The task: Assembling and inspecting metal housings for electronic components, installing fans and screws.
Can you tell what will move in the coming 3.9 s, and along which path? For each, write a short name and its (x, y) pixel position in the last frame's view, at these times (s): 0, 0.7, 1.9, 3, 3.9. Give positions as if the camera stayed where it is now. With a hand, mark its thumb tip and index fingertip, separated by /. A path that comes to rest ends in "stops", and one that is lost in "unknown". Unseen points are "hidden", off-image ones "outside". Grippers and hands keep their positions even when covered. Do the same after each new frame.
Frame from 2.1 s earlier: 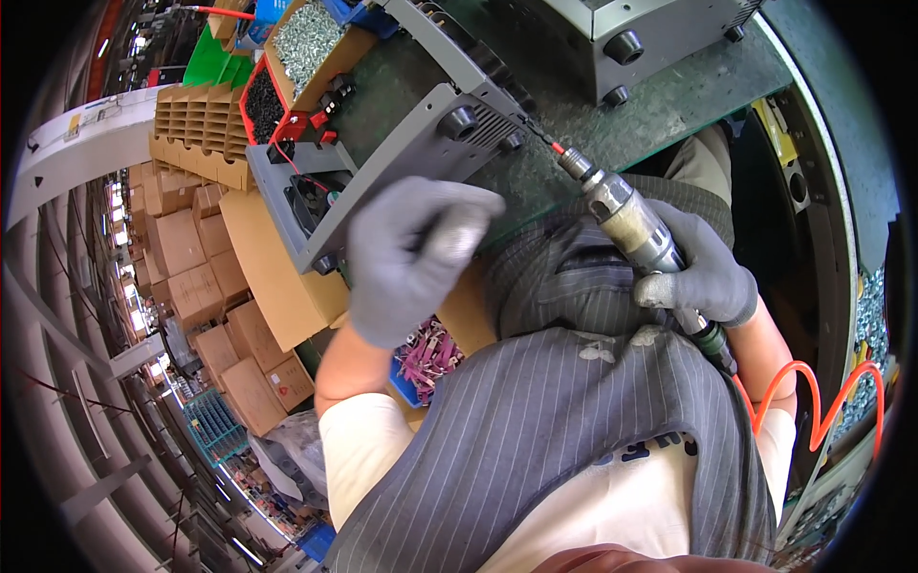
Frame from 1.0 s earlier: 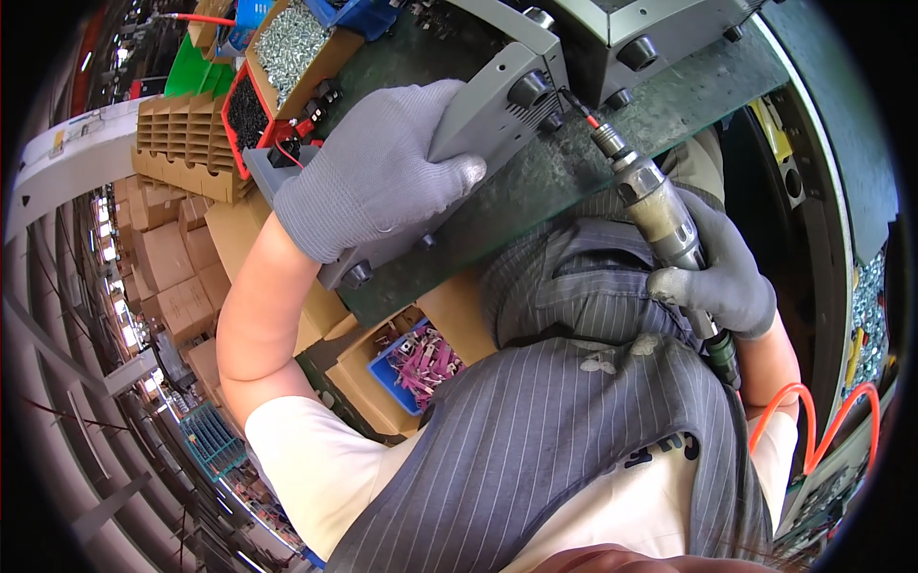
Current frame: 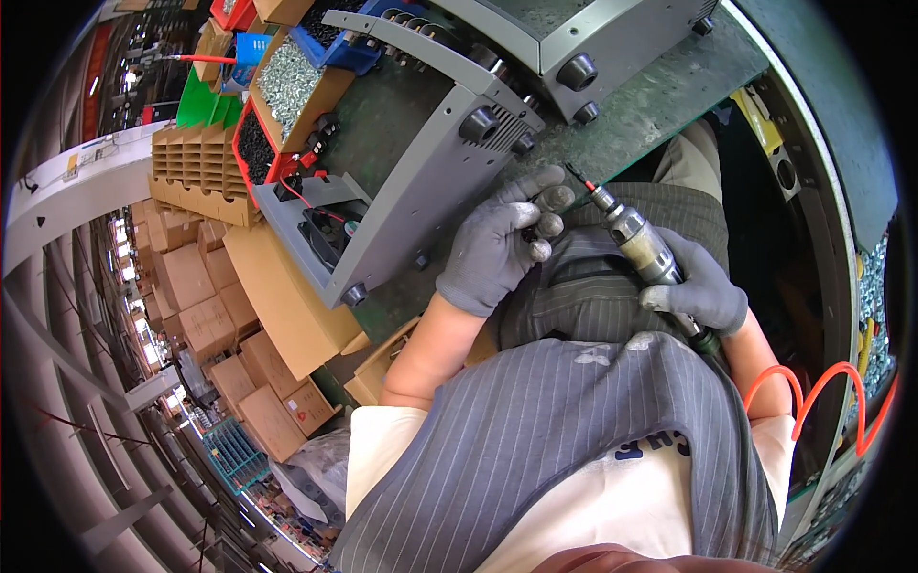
pneumatic screwdriver with orange hose: (648, 255) (655, 261) (652, 278) (641, 243) (663, 262)
gray metal housing with fan: (409, 179) (409, 179) (409, 179) (449, 143) (408, 174)
left hand: (528, 202)/(551, 173) (518, 183)/(546, 175) (528, 187)/(555, 185) (448, 112)/(425, 133) (515, 181)/(545, 169)
right hand: (648, 305)/(638, 240) (659, 319)/(638, 250) (677, 355)/(628, 270) (644, 318)/(620, 220) (677, 336)/(647, 244)

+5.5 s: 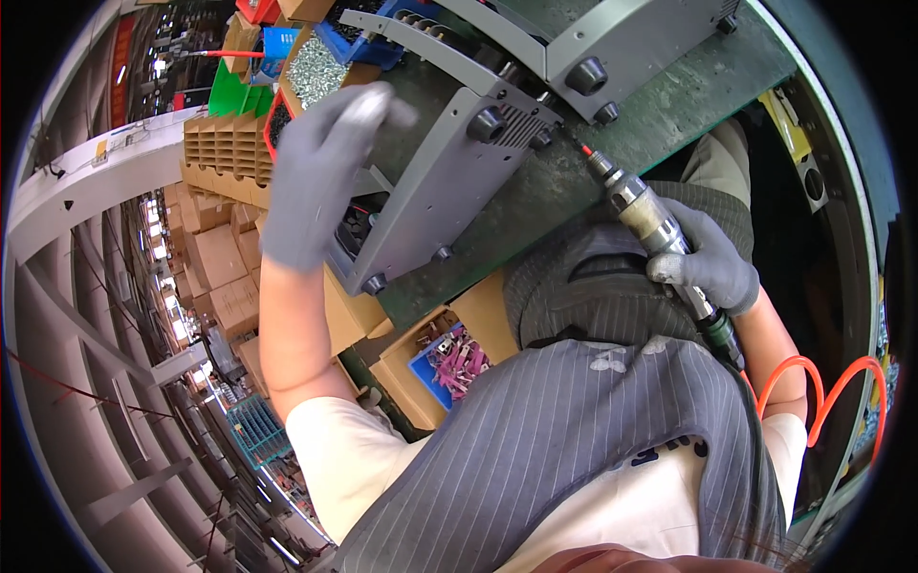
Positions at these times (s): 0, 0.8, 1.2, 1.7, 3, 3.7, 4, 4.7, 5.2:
pneumatic screwdriver with orange hose: (654, 229) (651, 228) (681, 230) (677, 231) (832, 247) (856, 221) stops
gray metal housing with fan: (438, 165) (449, 173) (429, 181) (429, 181) (429, 181) (429, 181) (429, 181) (447, 105) hidden
left hand: (389, 102)/(401, 127) (511, 147)/(536, 127) (250, 91)/(271, 87) (232, 143)/(255, 134) unknown
right hand: (654, 270)/(640, 214) (641, 274)/(635, 218) (688, 285)/(666, 212) (681, 281)/(665, 211) (832, 218)/(820, 231) unknown

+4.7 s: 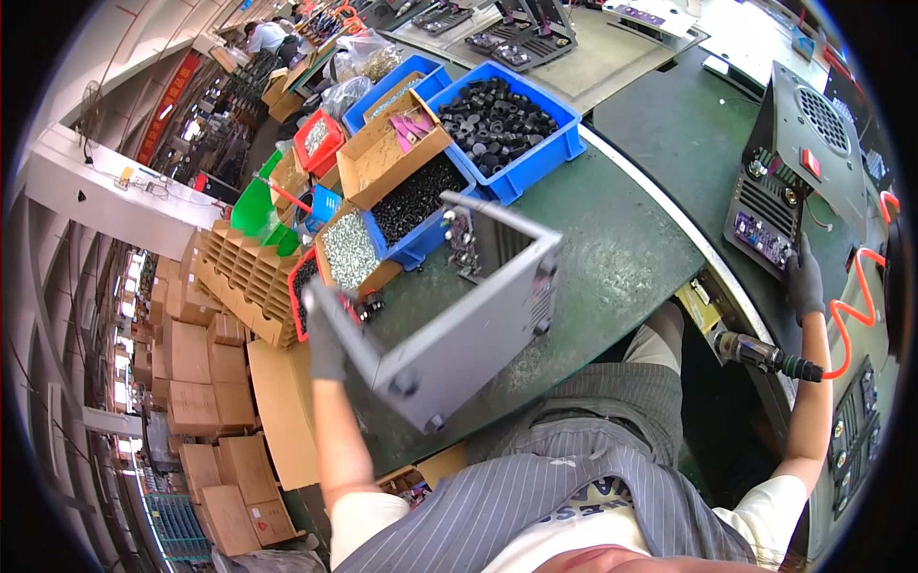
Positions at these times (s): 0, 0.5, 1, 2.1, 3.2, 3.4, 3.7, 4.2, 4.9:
gray metal housing with fan: (452, 315) (574, 180) (679, 69) (662, 75) stops
gray metal housing with fan: (796, 172) (795, 167) (795, 167) (743, 129) stops
left hand: (320, 284)/(351, 287) (536, 143)/(557, 141) (686, 61)/(690, 58) (551, 228)/(550, 198) (545, 223)/(549, 198) stops
right hand: (798, 252)/(805, 230) (794, 251)/(802, 229) (792, 251)/(800, 229) (810, 354)/(818, 310) (772, 310)/(780, 261) (803, 306)/(806, 284) (801, 321)/(800, 310) (779, 335)/(786, 317) (792, 321)/(788, 312)

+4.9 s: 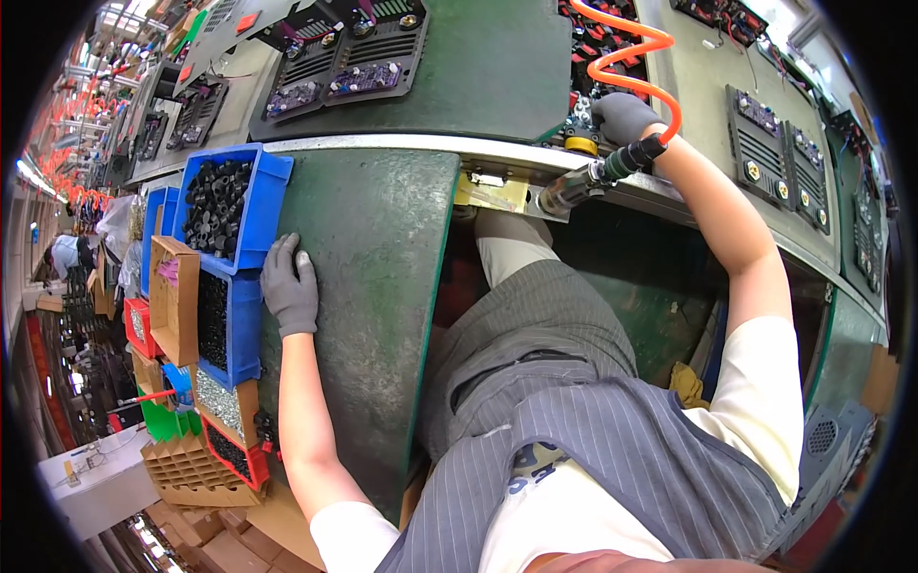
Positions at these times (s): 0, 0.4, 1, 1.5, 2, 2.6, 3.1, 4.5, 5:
small black switches: hidden hidden (603, 69) (512, 76) stops
gray-beige conveyor pallet: (739, 115) (739, 115) (739, 115) (739, 115) (733, 108) (695, 97) (670, 91) stops
right hand: (614, 124)/(603, 119) (620, 86)/(614, 73) (617, 103)/(618, 70) (521, 106)/(523, 58) (706, 132)/(712, 132) (613, 93)/(620, 93) (609, 91)/(606, 73) (617, 90)/(610, 72) (617, 90)/(612, 74)

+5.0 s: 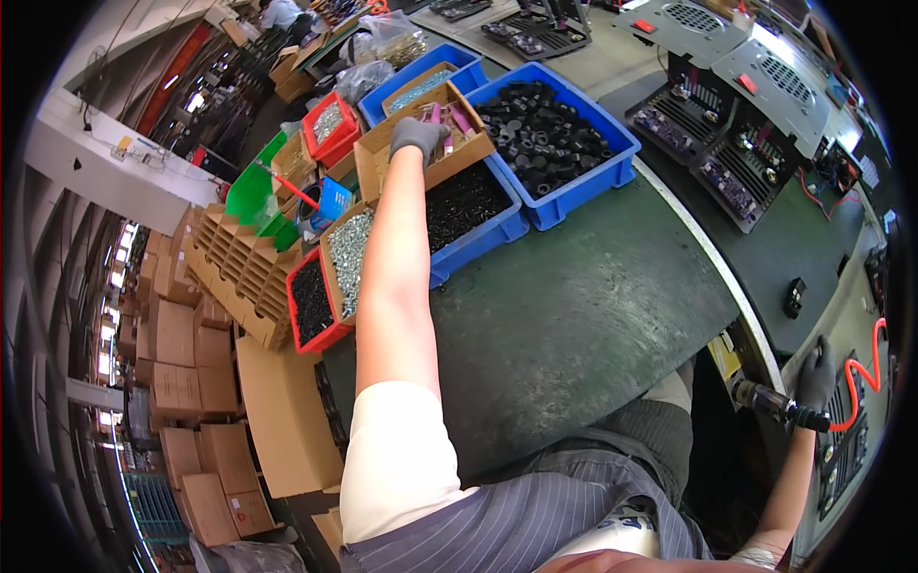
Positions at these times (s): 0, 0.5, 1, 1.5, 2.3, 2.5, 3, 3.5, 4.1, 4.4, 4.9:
pink-sleeved metal strip: hidden (564, 219) (565, 251) (814, 521) (840, 474) (846, 457) (852, 430) (854, 424) (853, 415) (853, 411) (852, 405)
pink-sleeved metal strip: hidden (578, 209) (600, 296) stops
silver bolt: hidden hidden hidden hidden hidden hidden (852, 450) (830, 425) (830, 420) stops
left hand: (444, 128)/(424, 132) (569, 236)/(556, 203) (559, 269)/(561, 237) (788, 488)/(802, 485) (814, 457)/(824, 444) (824, 437)/(835, 417) (842, 407)/(854, 392) (845, 412)/(854, 401) (855, 416)/(865, 406) (855, 418)/(866, 403) (674, 359)/(688, 335)
right hand: (819, 352)/(824, 337) (821, 343)/(827, 328) (817, 392)/(814, 378) (817, 506)/(826, 488) (845, 481)/(846, 472) (842, 472)/(849, 457) (846, 463)/(854, 441) (828, 429)/(830, 412) (833, 421)/(838, 412) (836, 415)/(840, 411) (827, 417)/(830, 415)

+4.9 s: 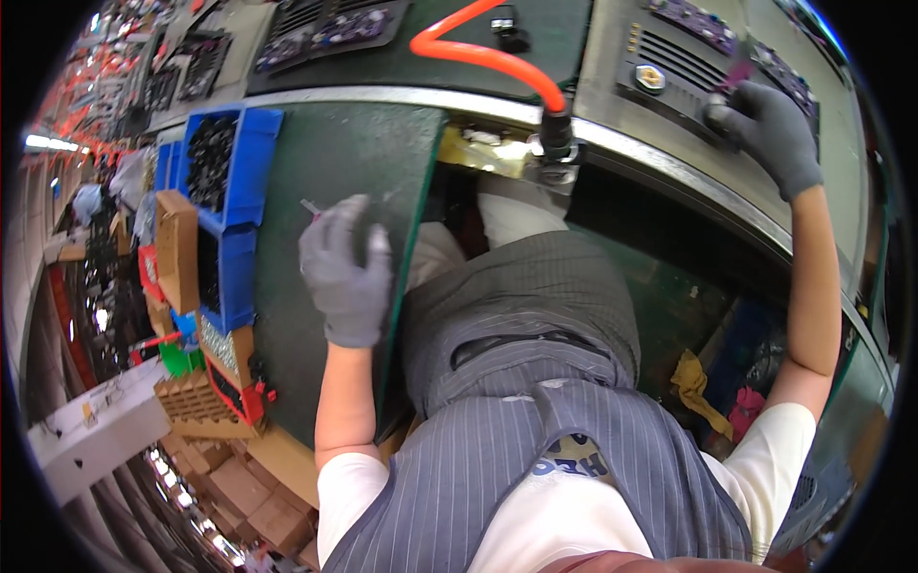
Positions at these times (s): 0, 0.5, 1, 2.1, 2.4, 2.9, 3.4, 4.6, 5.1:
small black switches: (508, 30) (508, 30) (508, 30) (508, 30) (508, 30) (508, 30) hidden (251, 373) hidden
pink-sleeved metal strip: (314, 215) (320, 231) hidden hidden hidden (814, 146) hidden hidden hidden
left hand: (384, 232)/(368, 203) (319, 261)/(308, 256) (759, 217)/(773, 198) (857, 177)/(858, 167) (840, 156)/(840, 150) (652, 289)/(676, 279) (533, 45)/(502, 4) (274, 333)/(252, 331) (397, 202)/(378, 160)
right hand: (723, 113)/(731, 107) (796, 196)/(778, 156) (834, 235)/(828, 211) (815, 183)/(811, 170) (816, 176)/(818, 168) (814, 176)/(813, 180) (835, 192)/(831, 179) (783, 105)/(786, 92) (850, 297)/(868, 293)

